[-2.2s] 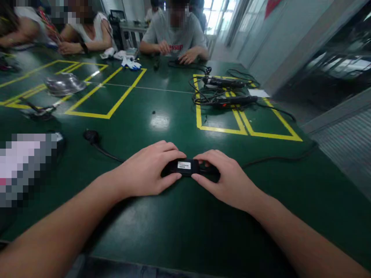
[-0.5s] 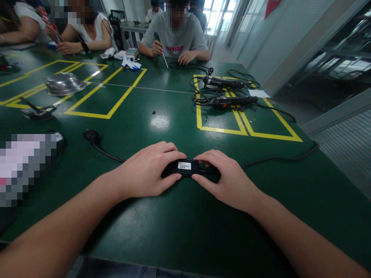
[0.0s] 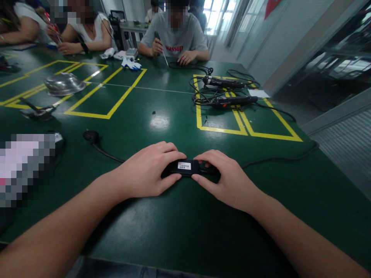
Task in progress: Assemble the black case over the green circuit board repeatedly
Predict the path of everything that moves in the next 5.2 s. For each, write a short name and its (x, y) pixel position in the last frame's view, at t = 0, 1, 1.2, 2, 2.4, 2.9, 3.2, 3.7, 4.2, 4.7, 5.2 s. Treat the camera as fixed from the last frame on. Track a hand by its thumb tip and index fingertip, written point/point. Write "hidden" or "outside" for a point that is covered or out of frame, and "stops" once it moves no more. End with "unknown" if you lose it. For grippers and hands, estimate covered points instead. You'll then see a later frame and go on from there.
black case cover with white label: (184, 167) (185, 167) (185, 167) (184, 167) (185, 166) (186, 167) (185, 165) (171, 148) stops
left hand: (179, 174)/(186, 162) (179, 174)/(186, 163) (179, 175)/(186, 163) (179, 175)/(186, 165) (179, 174)/(187, 162) (181, 175)/(187, 164) (181, 173)/(188, 161) (171, 153)/(172, 146) (171, 167)/(169, 170) (167, 167)/(169, 172) (167, 166)/(170, 172)
right hand: (195, 174)/(192, 165) (195, 174)/(193, 166) (194, 174)/(193, 166) (194, 175)/(193, 167) (195, 178)/(193, 166) (195, 176)/(193, 168) (195, 177)/(194, 159) (200, 170)/(198, 171) (203, 167)/(200, 170) (204, 168)/(203, 174) (203, 169)/(203, 175)

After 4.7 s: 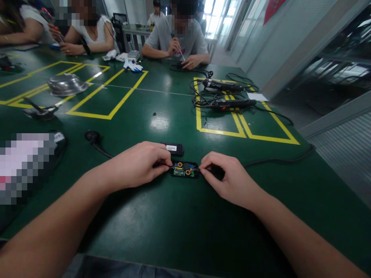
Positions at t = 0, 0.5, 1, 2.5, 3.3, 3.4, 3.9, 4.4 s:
black case cover with white label: (172, 148) (172, 148) (171, 149) (186, 167) stops
left hand: (167, 167)/(168, 172) (166, 167)/(170, 173) (168, 154)/(173, 137) (180, 176)/(188, 161) (179, 176)/(187, 161) (179, 176)/(187, 161) (180, 175)/(184, 164) (181, 176)/(185, 165)
right hand: (203, 169)/(202, 175) (203, 170)/(202, 176) (203, 171)/(200, 173) (195, 177)/(194, 168) stops

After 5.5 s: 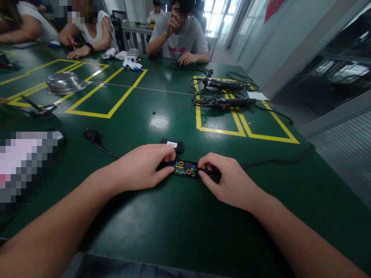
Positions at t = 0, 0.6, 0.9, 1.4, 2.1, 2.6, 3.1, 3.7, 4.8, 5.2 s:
black case cover with white label: (172, 145) (172, 145) (172, 145) (172, 145) (185, 166) (185, 165) (185, 164) (174, 146) stops
left hand: (173, 167)/(170, 165) (169, 166)/(167, 169) (170, 167)/(166, 170) (171, 166)/(168, 169) (179, 174)/(190, 161) (180, 173)/(189, 162) (180, 170)/(189, 150) (173, 165)/(169, 163) (166, 166)/(165, 170) (170, 152)/(175, 142)
right hand: (202, 171)/(199, 172) (205, 170)/(201, 171) (203, 171)/(201, 174) (202, 172)/(201, 175) (195, 178)/(191, 162) (194, 175)/(190, 165) (194, 175)/(192, 161) (199, 169)/(198, 171) (200, 167)/(200, 173) (201, 169)/(195, 154)

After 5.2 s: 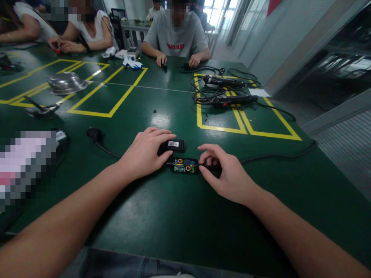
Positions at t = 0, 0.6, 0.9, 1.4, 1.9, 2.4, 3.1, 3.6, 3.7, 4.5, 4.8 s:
black case cover with white label: (173, 144) (185, 164) (185, 164) (185, 165) (185, 164) (186, 163) (176, 146) stops
left hand: (171, 150)/(176, 140) (181, 171)/(188, 160) (182, 171)/(187, 161) (182, 172)/(186, 162) (181, 172)/(187, 161) (184, 171)/(189, 161) (174, 165)/(171, 164) (168, 163)/(167, 165) (166, 163)/(166, 166) (169, 159)/(169, 164) (170, 150)/(175, 141)
right hand: (202, 167)/(196, 152) (195, 172)/(193, 163) (194, 172)/(193, 164) (193, 172)/(192, 164) (193, 173)/(193, 165) (194, 173)/(192, 160) (199, 167)/(199, 168) (201, 164)/(199, 167) (201, 165)/(200, 169) (200, 165)/(199, 169) (205, 164)/(198, 161)

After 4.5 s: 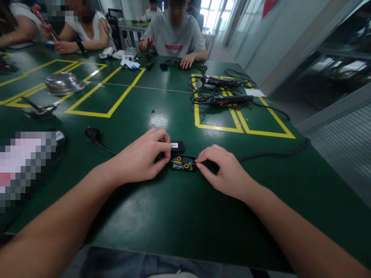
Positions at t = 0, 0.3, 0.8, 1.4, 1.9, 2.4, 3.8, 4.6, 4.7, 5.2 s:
black case cover with white label: (174, 145) (172, 144) (183, 160) (184, 161) (181, 150) (173, 144) (173, 144) (184, 162) stops
left hand: (168, 158)/(167, 163) (169, 149)/(174, 140) (179, 167)/(187, 159) (179, 168)/(186, 160) (177, 158)/(184, 148) (173, 154)/(169, 154) (166, 162)/(165, 168) (179, 170)/(187, 159) stops
right hand: (198, 164)/(197, 168) (203, 163)/(196, 160) (194, 170)/(190, 160) (194, 170)/(190, 162) (194, 169)/(194, 147) (198, 164)/(198, 166) (199, 164)/(198, 169) (194, 169)/(190, 160) stops

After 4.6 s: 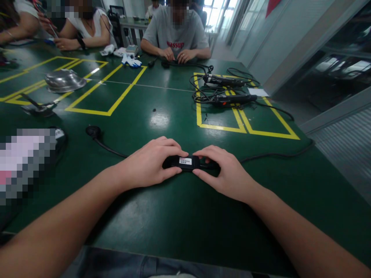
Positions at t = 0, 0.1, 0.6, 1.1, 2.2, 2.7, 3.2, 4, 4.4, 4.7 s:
black case cover with white label: (185, 161) (185, 161) (186, 162) (181, 145) (178, 146) (178, 146) (178, 146) (178, 146) (176, 145) (182, 147)
left hand: (180, 169)/(188, 159) (180, 169)/(187, 159) (180, 169)/(187, 160) (177, 152)/(178, 144) (170, 159)/(172, 162) (170, 159)/(171, 162) (169, 160)/(168, 165) (168, 159)/(167, 165) (172, 148)/(178, 144) (176, 152)/(183, 142)
right hand: (195, 169)/(191, 160) (194, 170)/(191, 160) (194, 170)/(192, 162) (197, 165)/(198, 148) (202, 161)/(198, 163) (204, 161)/(200, 163) (201, 164)/(200, 168) (200, 165)/(200, 168) (200, 164)/(199, 166) (199, 167)/(196, 144)

